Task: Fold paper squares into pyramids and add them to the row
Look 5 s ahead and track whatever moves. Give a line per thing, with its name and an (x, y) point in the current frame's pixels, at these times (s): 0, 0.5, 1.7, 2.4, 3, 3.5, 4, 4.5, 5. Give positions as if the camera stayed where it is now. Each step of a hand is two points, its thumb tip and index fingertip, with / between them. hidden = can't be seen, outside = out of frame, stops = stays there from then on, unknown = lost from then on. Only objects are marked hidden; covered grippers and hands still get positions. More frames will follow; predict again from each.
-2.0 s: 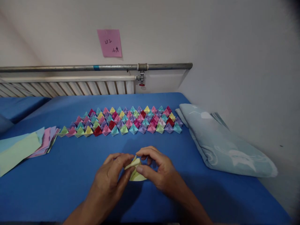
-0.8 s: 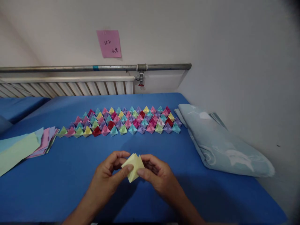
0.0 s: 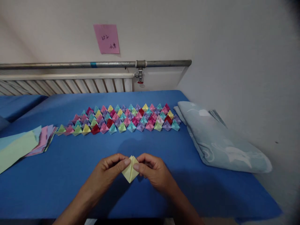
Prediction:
yellow folded paper: (131, 169) (132, 174) (129, 174) (125, 171) (125, 172) (124, 181) (121, 177) (143, 173) (133, 164)
left hand: (131, 159)/(132, 167) (132, 161)/(131, 170) (130, 162)/(129, 171) (126, 159)/(126, 163) (127, 160)/(126, 167) (130, 168)/(127, 176) (129, 163)/(127, 167) (131, 171)/(134, 176) (129, 170)/(135, 166)
right hand: (132, 164)/(134, 167) (134, 164)/(136, 171) (131, 167)/(138, 175) (123, 170)/(130, 175) (127, 172)/(128, 173) (126, 174)/(125, 166) (122, 171)/(126, 170) (147, 164)/(148, 166) (137, 163)/(138, 164)

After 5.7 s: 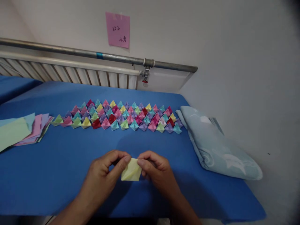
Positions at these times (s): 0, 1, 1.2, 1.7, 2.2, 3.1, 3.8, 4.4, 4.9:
yellow folded paper: (132, 170) (129, 168) (125, 173) (121, 175) (122, 173) stops
left hand: (130, 158)/(131, 162) (130, 169)/(122, 179) (128, 176)/(116, 184) (115, 167)/(118, 170) (119, 167)/(121, 169) (114, 174)/(121, 171) (115, 179)/(123, 175) (114, 178)/(122, 175) (111, 177)/(117, 172)
right hand: (138, 159)/(137, 164) (131, 159)/(133, 164) (126, 164)/(127, 169) (121, 165)/(121, 170) (131, 168)/(128, 170) (127, 175)/(121, 172) (128, 183)/(124, 172) (127, 180)/(124, 167) (122, 183)/(120, 176)

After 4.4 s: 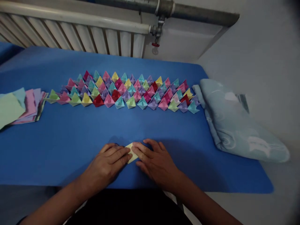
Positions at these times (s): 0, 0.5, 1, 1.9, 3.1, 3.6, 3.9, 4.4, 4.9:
left hand: (124, 158)/(132, 156) (120, 157)/(127, 153) (126, 160)/(130, 153) (126, 156)/(131, 154) (128, 157)/(133, 156) (128, 156)/(133, 156) (130, 158)/(137, 152) (131, 156)/(136, 152) (130, 152)/(135, 147)
right hand: (137, 160)/(133, 147) (133, 163)/(130, 156) (134, 163)/(130, 155) (142, 156)/(136, 153) (140, 159)/(134, 155) (142, 161)/(134, 156) (140, 162)/(134, 155) (141, 157)/(136, 153) (142, 151)/(138, 152)

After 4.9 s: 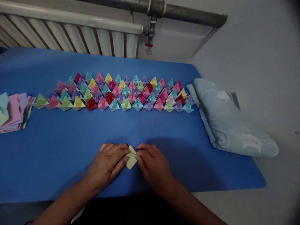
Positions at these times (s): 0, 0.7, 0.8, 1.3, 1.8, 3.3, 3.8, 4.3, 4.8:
yellow folded paper: (131, 157) (130, 157) (130, 157) (131, 157) (130, 157) (130, 150) (130, 158) (131, 159) (133, 160)
left hand: (126, 157)/(131, 151) (126, 152)/(124, 155) (126, 151)/(124, 154) (126, 151)/(124, 154) (119, 162)/(131, 157) (126, 150)/(128, 144) (126, 162)/(129, 156) (124, 168)/(132, 159) (125, 164)/(134, 161)
right hand: (139, 154)/(135, 156) (138, 153)/(137, 157) (138, 153)/(137, 157) (138, 152)/(138, 157) (137, 153)/(137, 156) (134, 154)/(134, 158) (136, 158)/(133, 157) (137, 163)/(130, 158) (145, 162)/(136, 159)

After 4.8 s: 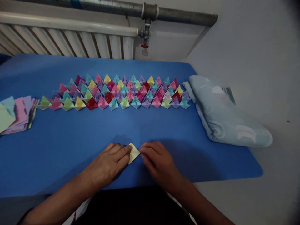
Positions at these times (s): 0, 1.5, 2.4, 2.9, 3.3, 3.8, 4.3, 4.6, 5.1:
yellow folded paper: (133, 153) (131, 148) (131, 149) (131, 149) (132, 148) (131, 149) (134, 150) (134, 150) (128, 141)
left hand: (125, 158)/(133, 155) (125, 152)/(127, 151) (126, 148)/(122, 151) (126, 148)/(118, 150) (128, 160)/(134, 153) (117, 161)/(129, 153) (132, 152)/(134, 152) (130, 151)/(134, 152) (126, 141)/(132, 138)
right hand: (143, 154)/(135, 152) (138, 149)/(137, 153) (139, 149)/(138, 153) (138, 150)/(138, 154) (138, 150)/(137, 153) (140, 151)/(140, 152) (142, 150)/(142, 150) (146, 147)/(146, 147) (138, 149)/(138, 149)

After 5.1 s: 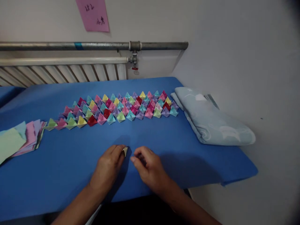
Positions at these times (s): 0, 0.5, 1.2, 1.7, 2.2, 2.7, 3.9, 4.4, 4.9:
yellow folded paper: (125, 151) (131, 152) (128, 154) (132, 157) (131, 163) (124, 169) (125, 167) stops
left hand: (123, 151)/(128, 148) (129, 150)/(131, 149) (128, 157)/(125, 148) (133, 161)/(128, 171) (132, 162)/(127, 172) (119, 166)/(123, 165) (120, 172)/(125, 169) (120, 167)/(122, 167) (123, 164)/(121, 166)
right hand: (134, 157)/(134, 158) (134, 153)/(130, 152) (134, 158)/(131, 157) (132, 155)/(132, 159) (129, 154)/(132, 160) (125, 162)/(123, 163) (129, 173)/(126, 171) (131, 164)/(129, 167) (131, 161)/(130, 166)

